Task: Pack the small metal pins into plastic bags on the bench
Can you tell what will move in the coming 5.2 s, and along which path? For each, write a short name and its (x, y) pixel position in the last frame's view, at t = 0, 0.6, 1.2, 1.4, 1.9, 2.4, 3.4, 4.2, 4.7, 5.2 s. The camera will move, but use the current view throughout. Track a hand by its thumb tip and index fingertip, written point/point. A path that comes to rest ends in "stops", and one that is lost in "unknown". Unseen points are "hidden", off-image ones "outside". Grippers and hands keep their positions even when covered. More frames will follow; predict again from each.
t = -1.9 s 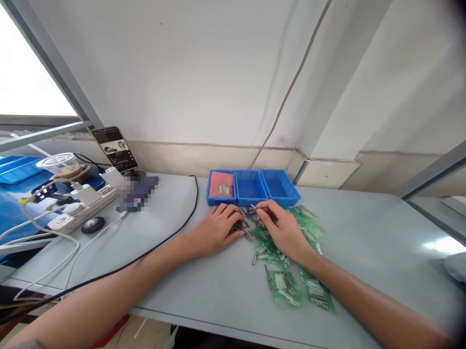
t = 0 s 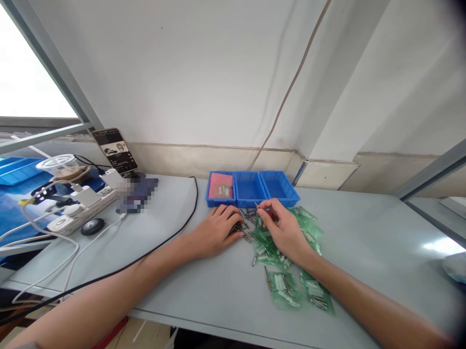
small metal pin: (258, 207) (257, 207) (255, 208) (259, 206) (261, 204) (259, 205) (257, 205) (256, 205) (253, 210) (250, 213)

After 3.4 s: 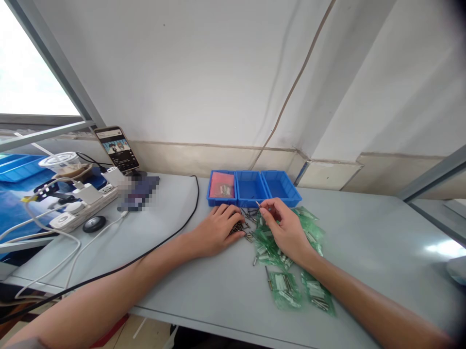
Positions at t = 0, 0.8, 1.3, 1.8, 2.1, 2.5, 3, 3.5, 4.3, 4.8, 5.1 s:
small metal pin: (258, 205) (258, 204) (254, 209) (251, 212) (249, 213) hidden hidden hidden (255, 210) (254, 212) (260, 210)
right hand: (263, 208)/(261, 209) (262, 209)/(260, 211) (259, 211)/(256, 214) (257, 214)/(254, 217) (256, 216)/(252, 219) (251, 227)/(253, 231) (249, 229)/(252, 232) (256, 220)/(254, 225) (263, 211)/(257, 212) (260, 214)/(260, 217) (263, 207)/(265, 224)

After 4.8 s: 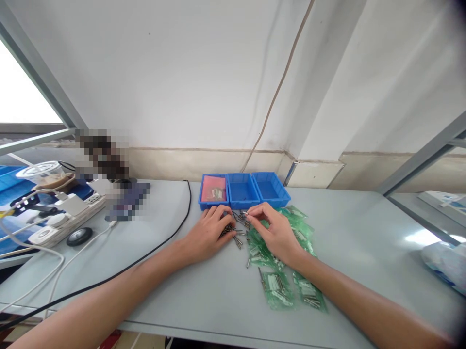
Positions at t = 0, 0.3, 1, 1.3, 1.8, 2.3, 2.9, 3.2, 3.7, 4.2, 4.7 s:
small metal pin: (245, 214) (250, 212) (244, 219) (247, 212) (249, 206) (252, 203) (244, 197) stops
right hand: (250, 215)/(250, 218) (253, 209)/(256, 226) (249, 217)/(249, 221) (251, 213)/(248, 216) (253, 208)/(248, 212) (255, 208)/(255, 209) (252, 211)/(246, 197) (252, 212)/(249, 202) (242, 232)/(245, 233) (246, 225)/(248, 230) (251, 221)/(251, 221)

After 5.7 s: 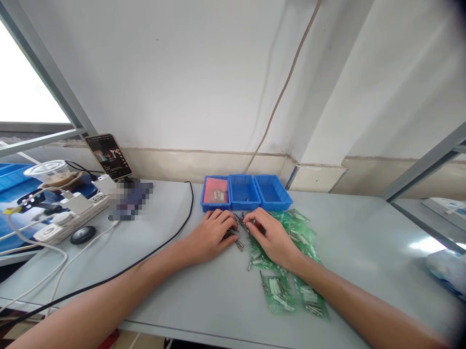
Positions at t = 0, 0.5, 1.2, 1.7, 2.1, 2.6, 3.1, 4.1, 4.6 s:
small metal pin: (245, 222) (245, 222) (244, 223) (242, 226) (243, 225) (242, 225) (241, 227) (239, 234) (241, 231)
right hand: (250, 222)/(246, 225) (249, 222)/(245, 226) (249, 223)/(245, 226) (245, 227)/(242, 229) (247, 226)/(243, 228) (246, 227)/(243, 229) (244, 229)/(242, 231) (242, 236)/(243, 240) (245, 233)/(246, 238)

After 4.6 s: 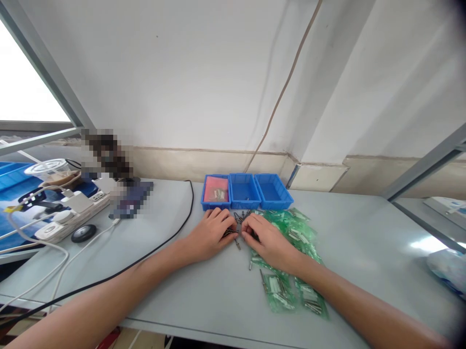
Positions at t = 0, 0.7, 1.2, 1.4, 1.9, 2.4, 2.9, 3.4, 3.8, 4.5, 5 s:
small metal pin: (242, 230) (248, 219) (248, 219) (248, 219) (246, 221) (246, 220) (246, 220) (245, 221) (245, 221) (242, 226) (242, 226)
left hand: (238, 234)/(233, 232) (238, 234)/(244, 229) (237, 235)/(239, 231) stops
right hand: (245, 232)/(246, 237) (253, 221)/(249, 219) (252, 221)/(248, 220) (252, 222)/(247, 220) (251, 223)/(246, 222) (251, 220)/(246, 221) (251, 221)/(245, 221) (250, 222)/(244, 223) (250, 223)/(244, 223) (246, 227)/(241, 229) (246, 227)/(241, 229)

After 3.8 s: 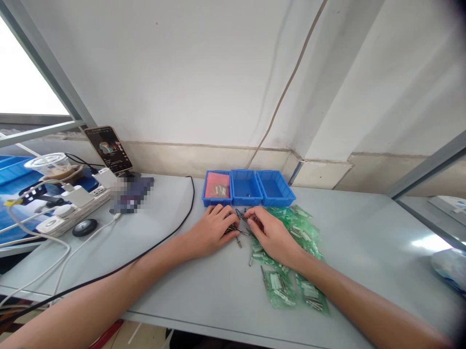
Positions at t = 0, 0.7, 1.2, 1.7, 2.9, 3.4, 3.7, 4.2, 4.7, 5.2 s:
small metal pin: (247, 217) (243, 223) (244, 222) (244, 222) (250, 212) (252, 212) (252, 211) (251, 212) (254, 207) (249, 212)
right hand: (251, 219)/(245, 219) (248, 224)/(243, 226) (247, 223)/(242, 226) (247, 223)/(242, 226) (255, 213)/(251, 214) (258, 210)/(250, 215) (257, 210)/(251, 211) (258, 210)/(248, 211) (261, 207)/(250, 206) (254, 212)/(252, 213)

